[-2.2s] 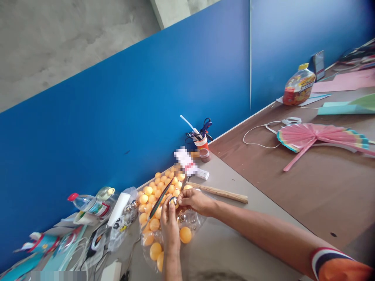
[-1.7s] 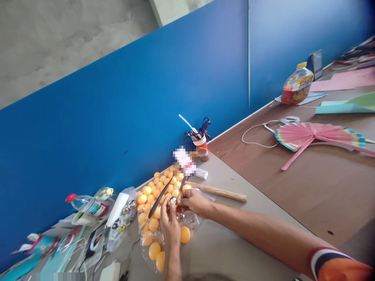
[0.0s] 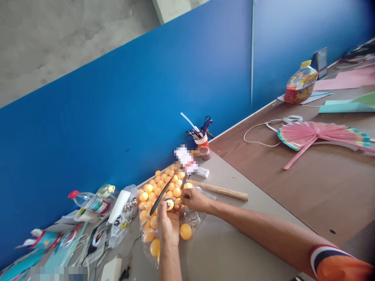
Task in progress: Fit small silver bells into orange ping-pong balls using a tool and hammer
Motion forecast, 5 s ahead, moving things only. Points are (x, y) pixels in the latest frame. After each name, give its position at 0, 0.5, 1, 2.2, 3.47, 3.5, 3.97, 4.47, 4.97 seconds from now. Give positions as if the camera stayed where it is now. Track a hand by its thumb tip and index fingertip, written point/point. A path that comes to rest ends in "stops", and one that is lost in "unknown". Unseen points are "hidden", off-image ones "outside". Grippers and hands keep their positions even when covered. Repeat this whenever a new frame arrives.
orange ping-pong ball with silver bells: (169, 205) (168, 204) (168, 205) (172, 199) (172, 199) (173, 199) (176, 198) (167, 200) (168, 200)
left hand: (165, 199)/(168, 199) (166, 200)/(166, 201) (164, 199)/(166, 200) (170, 198)/(172, 196) (171, 199)/(171, 195) (171, 199)/(171, 195) (174, 198)/(173, 195) (164, 199)/(166, 199) (166, 198)/(168, 197)
right hand: (183, 202)/(186, 203) (188, 218)/(185, 217) (185, 209)/(182, 212) (178, 203)/(179, 203) (180, 202)/(180, 202) (180, 202)/(181, 202) (179, 201)/(182, 197) unknown

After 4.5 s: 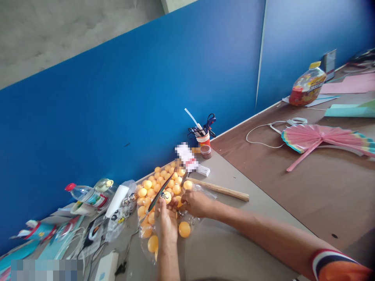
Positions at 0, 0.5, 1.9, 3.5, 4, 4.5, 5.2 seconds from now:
orange ping-pong ball with silver bells: (166, 197) (168, 197) (168, 197) (172, 196) stops
left hand: (164, 196)/(166, 196) (166, 195)/(168, 193) (166, 195)/(168, 194) (171, 195)/(172, 192) (172, 195)/(174, 193) stops

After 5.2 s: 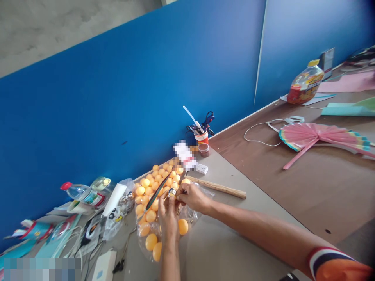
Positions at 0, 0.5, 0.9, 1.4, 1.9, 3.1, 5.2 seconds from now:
orange ping-pong ball with silver bells: (172, 193) (173, 193) (173, 193) (169, 194) (166, 196) (165, 200) (160, 206)
left hand: (173, 193)/(170, 190) (171, 194)/(169, 190) (172, 194)/(169, 189) (168, 194)/(167, 192) (165, 195)/(167, 194) (159, 196)/(167, 196) (149, 199)/(162, 200)
right hand: (179, 199)/(179, 198) (177, 197)/(180, 197) (176, 196)/(180, 198) (184, 188)/(184, 188) (192, 178)/(194, 179) (197, 179)/(195, 181) unknown

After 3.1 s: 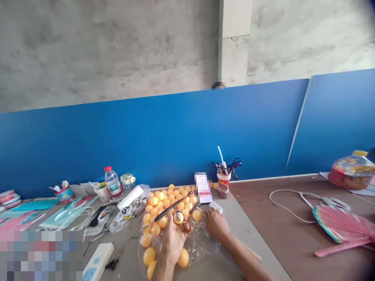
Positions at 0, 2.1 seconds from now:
left hand: (175, 210)/(180, 215) (166, 208)/(174, 217)

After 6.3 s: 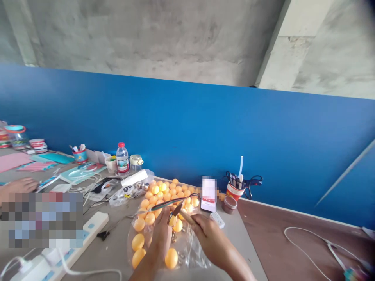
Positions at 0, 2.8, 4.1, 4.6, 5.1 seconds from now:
wooden-handled hammer: (196, 226) (198, 225) (195, 227) (196, 226) (224, 234)
right hand: (194, 221)/(191, 229) (191, 218)/(190, 228) (190, 217)/(189, 229) (191, 217)/(190, 228) (203, 211)/(200, 212)

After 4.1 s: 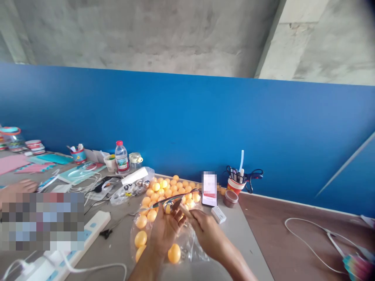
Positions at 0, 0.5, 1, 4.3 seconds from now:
wooden-handled hammer: (196, 222) (198, 222) (226, 227) (222, 228)
left hand: (166, 201)/(174, 198) (166, 201)/(172, 201) (169, 201)/(169, 195) (174, 202)/(173, 203)
right hand: (191, 213)/(191, 224) (192, 213)/(191, 224) (204, 206)/(201, 206) (184, 230)/(178, 228)

